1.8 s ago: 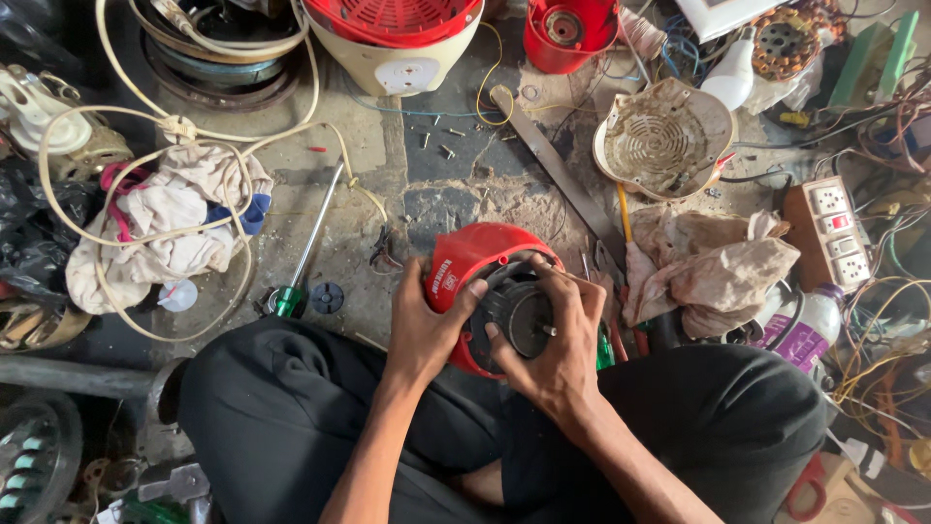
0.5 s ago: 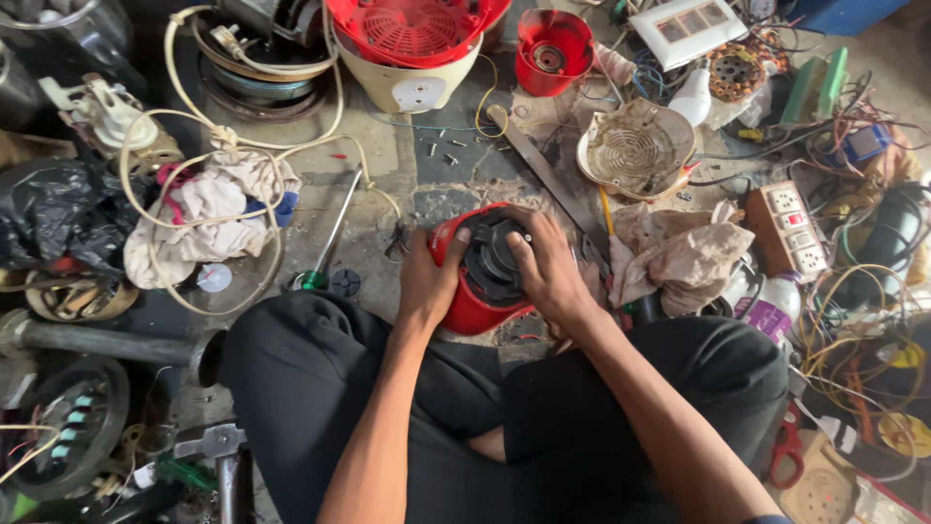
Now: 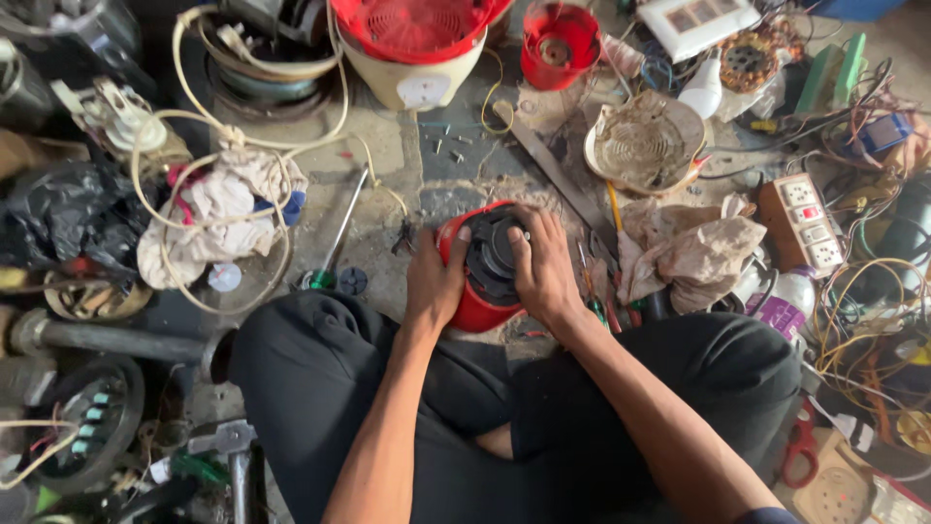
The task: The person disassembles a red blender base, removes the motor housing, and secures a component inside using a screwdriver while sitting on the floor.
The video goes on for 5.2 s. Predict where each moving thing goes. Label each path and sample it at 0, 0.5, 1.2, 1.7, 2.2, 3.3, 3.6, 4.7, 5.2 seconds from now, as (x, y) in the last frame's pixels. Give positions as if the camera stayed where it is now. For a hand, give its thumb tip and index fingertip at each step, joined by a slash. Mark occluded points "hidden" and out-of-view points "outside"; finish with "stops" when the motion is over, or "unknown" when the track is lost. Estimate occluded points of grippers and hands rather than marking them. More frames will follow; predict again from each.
left hand: (463, 229)/(442, 236) (465, 229)/(443, 233) (463, 231)/(440, 225) (462, 227)/(445, 223) (463, 234)/(449, 228) (487, 250)/(461, 235) (486, 247)/(463, 240) (480, 251)/(453, 228) (428, 218)/(445, 227)
right hand: (515, 231)/(513, 207) (510, 243)/(507, 212) (578, 260)/(564, 252) (542, 271)/(542, 240) (542, 278)/(538, 241) (561, 281)/(554, 232) (556, 278)/(550, 233) (573, 224)/(556, 218) (485, 240)/(495, 219)

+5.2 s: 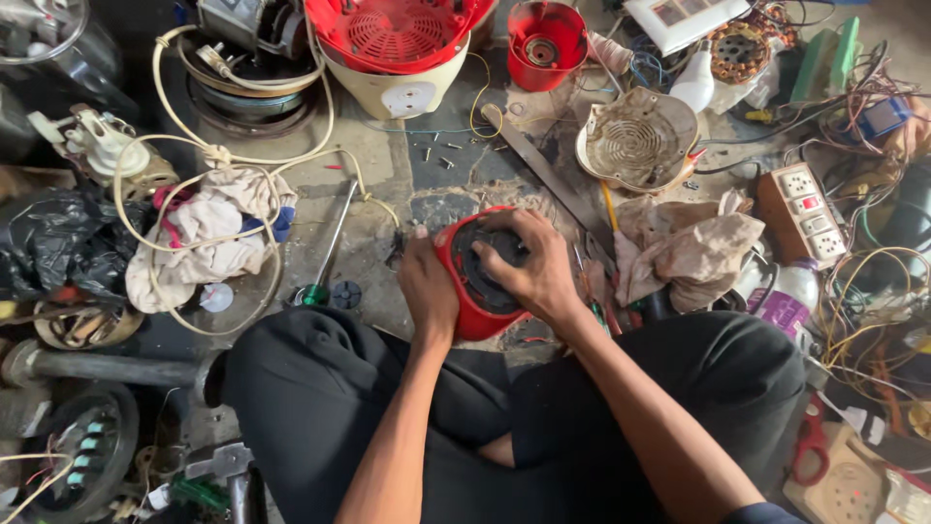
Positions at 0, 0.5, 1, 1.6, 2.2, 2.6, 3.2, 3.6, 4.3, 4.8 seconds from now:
left hand: (422, 230)/(440, 238) (420, 235)/(434, 241) (421, 233)/(433, 243) (424, 233)/(438, 244) (470, 248)/(447, 235) (474, 254)/(448, 236) stops
right hand: (481, 251)/(490, 229) (477, 253)/(490, 232) (484, 254)/(492, 230) (486, 252)/(497, 229) (550, 236)/(533, 223) (540, 245)/(529, 216) (534, 257)/(530, 231) (541, 261)/(528, 233) (531, 234)/(534, 212) (573, 49)/(564, 84)

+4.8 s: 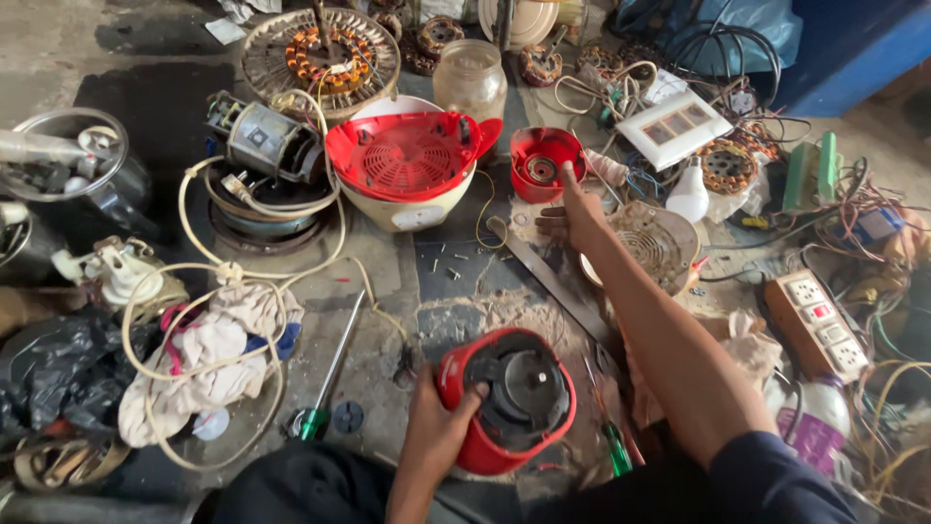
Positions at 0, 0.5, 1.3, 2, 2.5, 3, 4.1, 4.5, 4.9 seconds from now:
red blender base with motor: (505, 400) (498, 395) (498, 411) (487, 410) (508, 383) (505, 381) (491, 395) (484, 400) (504, 385)
red cup-shaped blender top cover: (545, 164) (541, 208) (530, 353) (533, 397) (684, 339) (591, 360) (533, 385) (518, 391) (620, 338)
left hand: (481, 386)/(456, 371) (478, 384)/(453, 368) (473, 372)/(451, 355) (477, 369)/(451, 348) (431, 342)/(462, 349) (437, 341)/(464, 343) (442, 350)/(459, 356) (454, 351)/(468, 360) (462, 349)/(467, 362)
right hand: (568, 171)/(562, 198) (566, 229)/(570, 199) (581, 362)/(600, 318) (536, 445)/(563, 386) (719, 364)/(712, 337) (622, 402)/(633, 359) (536, 415)/(558, 298) (527, 425)/(552, 307) (644, 347)/(653, 274)

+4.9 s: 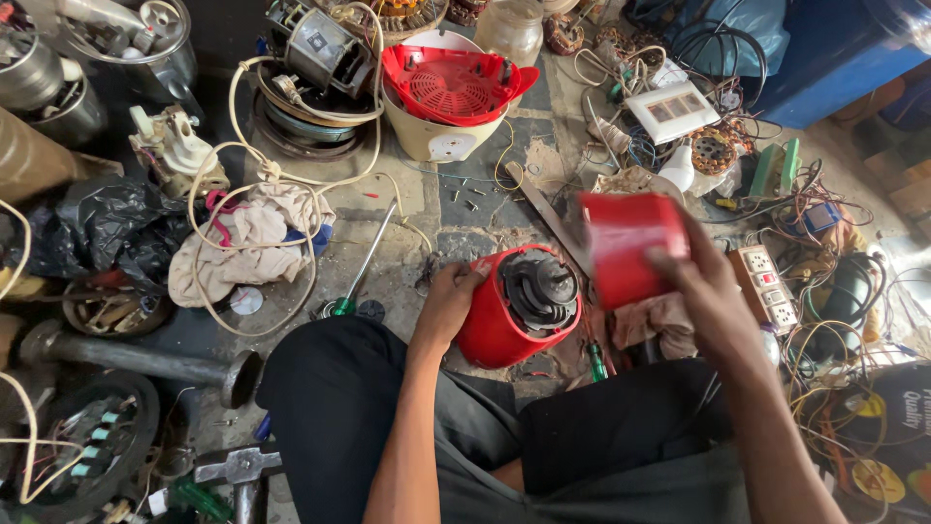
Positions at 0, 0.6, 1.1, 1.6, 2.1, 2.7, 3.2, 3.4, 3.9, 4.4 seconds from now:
red blender base with motor: (514, 304) (517, 306) (499, 318) stops
red cup-shaped blender top cover: (634, 249) (643, 278) (565, 281) (558, 289) (562, 284) (566, 286) (555, 287) (558, 290) (551, 293) (549, 293)
left hand: (482, 268)/(482, 283) (486, 268)/(486, 277) (488, 272)/(484, 282) (488, 270)/(485, 284) (476, 267)/(485, 284) (457, 259)/(478, 275) (459, 261)/(480, 279) (462, 263)/(484, 284) (483, 274)/(485, 290) (494, 276)/(487, 279)
right hand: (653, 257)/(662, 210) (727, 281)/(667, 268) (564, 305)/(603, 229) (554, 315)/(593, 234) (558, 315)/(597, 232) (599, 333)/(555, 249) (562, 329)/(572, 226) (563, 327)/(565, 232) (555, 331)/(563, 233) (542, 334)/(560, 233)

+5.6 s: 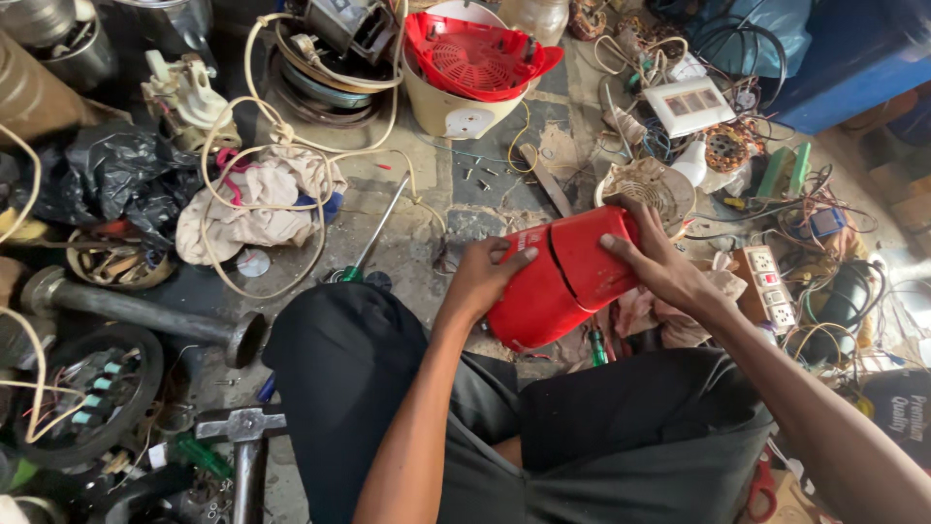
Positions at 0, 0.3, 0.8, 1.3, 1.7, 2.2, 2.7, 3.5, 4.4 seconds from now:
red blender base with motor: (529, 294) (537, 286) (547, 287) (548, 285) (539, 288) (530, 289) (529, 294) (524, 294) (533, 295)
red cup-shaped blender top cover: (595, 255) (602, 248) (612, 248) (611, 249) (599, 256) (582, 258) stops
left hand: (531, 252)/(519, 253) (542, 244)/(530, 247) (560, 238)/(533, 236) (558, 242)/(529, 237) (545, 240)/(526, 238) (534, 236)/(516, 240) (532, 250)/(514, 251) (517, 255)/(503, 252) (514, 253)/(500, 254)
right hand: (605, 239)/(610, 201) (614, 232)/(615, 195) (630, 233)/(621, 195) (624, 238)/(623, 197) (605, 247)/(616, 200) (584, 256)/(600, 199) (563, 263)/(592, 206) (587, 201)/(583, 172) (592, 266)/(593, 261)

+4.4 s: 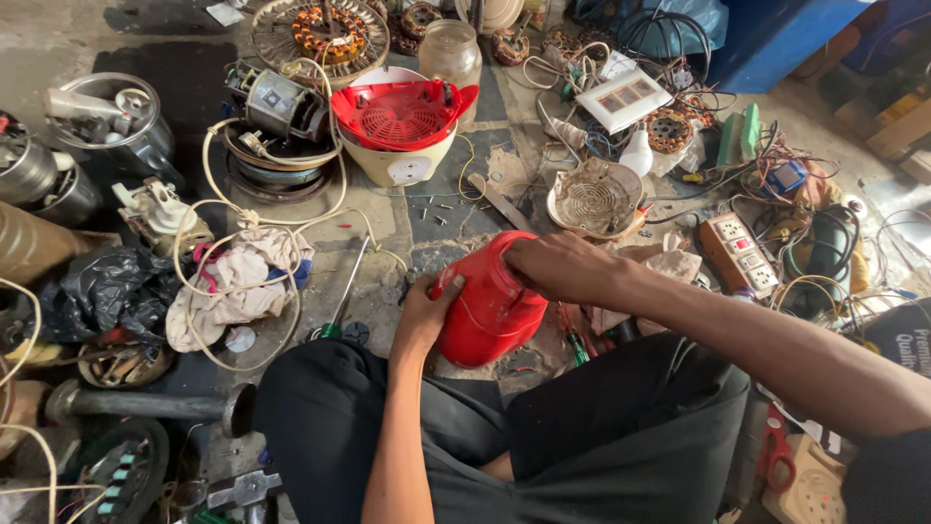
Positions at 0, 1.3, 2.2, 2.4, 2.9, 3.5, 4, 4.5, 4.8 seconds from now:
red blender base with motor: (482, 313) (489, 305) (503, 291) (494, 286) (495, 287) (506, 281) (563, 252) (581, 260) (575, 257)
red cup-shaped blender top cover: (508, 272) (500, 253) (478, 233) (468, 225) (468, 224) (476, 221) (467, 236) stops
left hand: (458, 279)/(453, 280) (447, 261)/(450, 274) (491, 235)/(459, 191) (488, 212)/(454, 178) (496, 190)/(462, 179) (503, 191)/(475, 176) (465, 209)/(450, 169) (466, 211)/(461, 174) (450, 204)/(457, 174)
right hand: (521, 276)/(523, 271) (551, 304)/(512, 326) (547, 285)/(521, 275) (532, 283)/(520, 275) (528, 284)/(501, 272) (535, 280)/(512, 263) (557, 298)/(556, 260) (558, 324)/(568, 305) (558, 303)/(565, 283)

